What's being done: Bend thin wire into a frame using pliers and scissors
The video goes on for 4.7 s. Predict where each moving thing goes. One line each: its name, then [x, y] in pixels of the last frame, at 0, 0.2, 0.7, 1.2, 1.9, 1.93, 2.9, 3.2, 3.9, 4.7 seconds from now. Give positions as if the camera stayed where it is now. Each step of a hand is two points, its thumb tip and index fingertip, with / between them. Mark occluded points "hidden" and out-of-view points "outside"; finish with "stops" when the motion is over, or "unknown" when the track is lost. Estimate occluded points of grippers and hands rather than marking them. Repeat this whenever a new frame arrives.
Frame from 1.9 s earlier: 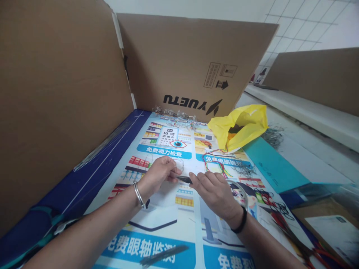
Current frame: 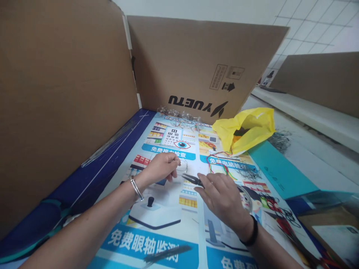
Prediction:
yellow-handled needle-nose pliers: [199, 182] [195, 188] [195, 187] [195, 188] stops
thin silver wire piece: [182, 166] [181, 172] stops
left hand: [180, 162]/[179, 168] [183, 165]/[182, 170] [182, 171]/[184, 174] [183, 171]/[184, 175] [182, 172]/[183, 176] [182, 172]/[183, 177] [182, 173]/[183, 178] [181, 172]/[184, 177] [186, 169]/[186, 176] [183, 169]/[184, 175]
right hand: [199, 188]/[198, 176] [197, 192]/[194, 181] [201, 190]/[194, 181] [201, 191]/[193, 182] [202, 191]/[193, 182] [202, 191]/[193, 182] [201, 192]/[193, 182] [198, 192]/[193, 182] [192, 197]/[193, 185] [192, 196]/[190, 188]

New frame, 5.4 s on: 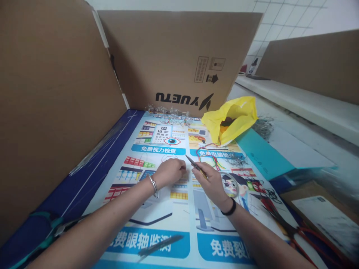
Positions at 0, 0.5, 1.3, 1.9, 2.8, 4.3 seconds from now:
yellow-handled needle-nose pliers: [197, 167] [193, 172] [193, 175] [193, 176] [187, 177] [179, 176]
thin silver wire piece: [185, 170] [150, 162] hidden hidden hidden hidden
left hand: [185, 171]/[185, 172] [147, 163]/[147, 167] [147, 172]/[148, 174] [150, 170]/[150, 173] [151, 173]/[151, 176] [156, 173]/[157, 174]
right hand: [195, 170]/[193, 166] [191, 176]/[189, 170] [191, 178]/[188, 173] [190, 179]/[187, 174] [186, 181]/[183, 173] [176, 176]/[184, 182]

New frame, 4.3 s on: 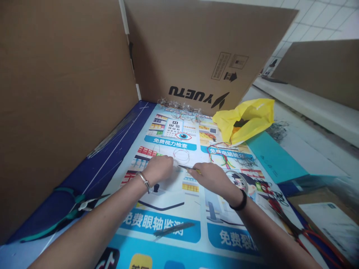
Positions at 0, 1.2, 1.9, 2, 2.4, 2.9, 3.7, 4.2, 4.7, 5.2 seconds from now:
thin silver wire piece: [176, 163] [176, 156] [180, 158] [180, 159] [184, 160] [184, 160] [185, 161] [185, 161] [185, 161] [178, 159]
left hand: [170, 165]/[169, 166] [175, 156]/[173, 156] [177, 150]/[180, 155] [177, 150]/[179, 155] [181, 153]/[182, 159] [182, 154]/[184, 161] [184, 155]/[184, 162] [184, 155]/[186, 163] [185, 156]/[186, 163] [178, 156]/[176, 163]
right hand: [190, 169]/[196, 176] [191, 168]/[193, 174] [196, 173]/[197, 166] [196, 174]/[196, 166] [199, 176]/[194, 169] [198, 177]/[193, 169] [196, 179]/[194, 169] [194, 178]/[193, 176] [196, 178]/[196, 183] [197, 176]/[196, 169]

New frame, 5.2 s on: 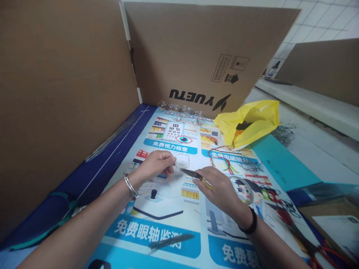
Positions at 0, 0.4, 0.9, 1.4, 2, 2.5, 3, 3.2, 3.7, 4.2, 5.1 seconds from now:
yellow-handled needle-nose pliers: [199, 176] [192, 182] [189, 185] [188, 185] [188, 185] [187, 185] [188, 185] [189, 183] [191, 187] [192, 187] [207, 167]
thin silver wire piece: [177, 164] [178, 169] [178, 174] [178, 174] [178, 174] [178, 174] [178, 174] [179, 172] [180, 173] [181, 175] [176, 161]
left hand: [177, 160]/[174, 168] [180, 162]/[178, 172] [182, 166]/[180, 177] [182, 168]/[180, 178] [182, 170]/[180, 179] [182, 171]/[180, 180] [182, 170]/[180, 178] [182, 167]/[178, 176] [183, 170]/[177, 180] [183, 171]/[179, 180] [175, 163]/[174, 164]
right hand: [196, 181]/[195, 174] [199, 184]/[192, 177] [198, 187]/[189, 179] [197, 188]/[189, 180] [196, 188]/[188, 180] [197, 188]/[188, 181] [197, 188]/[188, 180] [195, 188]/[189, 179] [190, 191]/[191, 186] [191, 190]/[192, 189] [205, 170]/[201, 165]

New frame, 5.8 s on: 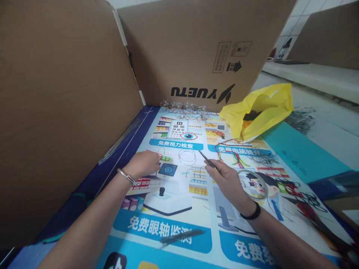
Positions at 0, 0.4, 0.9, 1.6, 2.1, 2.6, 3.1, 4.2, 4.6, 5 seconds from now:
yellow-handled needle-nose pliers: [210, 163] [208, 165] [207, 167] [202, 170] [203, 172] [202, 172] [205, 176] [202, 177] stops
thin silver wire piece: hidden hidden [163, 159] [184, 166] [195, 174] [193, 173] [182, 164] [184, 168] stops
left hand: [157, 165]/[155, 167] [157, 164]/[158, 165] [159, 161]/[159, 165] [178, 164]/[180, 166] [192, 171]/[194, 176] [191, 169]/[191, 175] [180, 154]/[178, 161] [185, 160]/[181, 165] stops
right hand: [207, 167]/[205, 162] [206, 168]/[203, 164] [205, 170]/[202, 165] [198, 176]/[195, 174] [199, 176]/[200, 182] [199, 177]/[198, 180] [210, 177]/[205, 171] [211, 179]/[202, 173] stops

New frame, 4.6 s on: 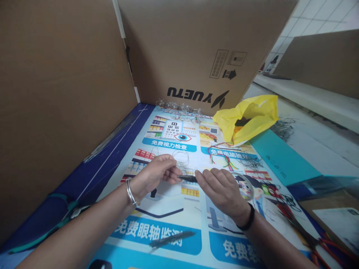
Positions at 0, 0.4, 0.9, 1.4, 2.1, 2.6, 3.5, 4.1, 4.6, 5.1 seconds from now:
right hand: [204, 181]/[195, 175] [203, 180]/[195, 174] [200, 181]/[194, 174] [196, 182]/[194, 174] [193, 184]/[192, 177] [193, 186]/[192, 180] [199, 185]/[190, 177] [198, 185]/[190, 178] [196, 185]/[190, 177] [189, 188]/[190, 180]

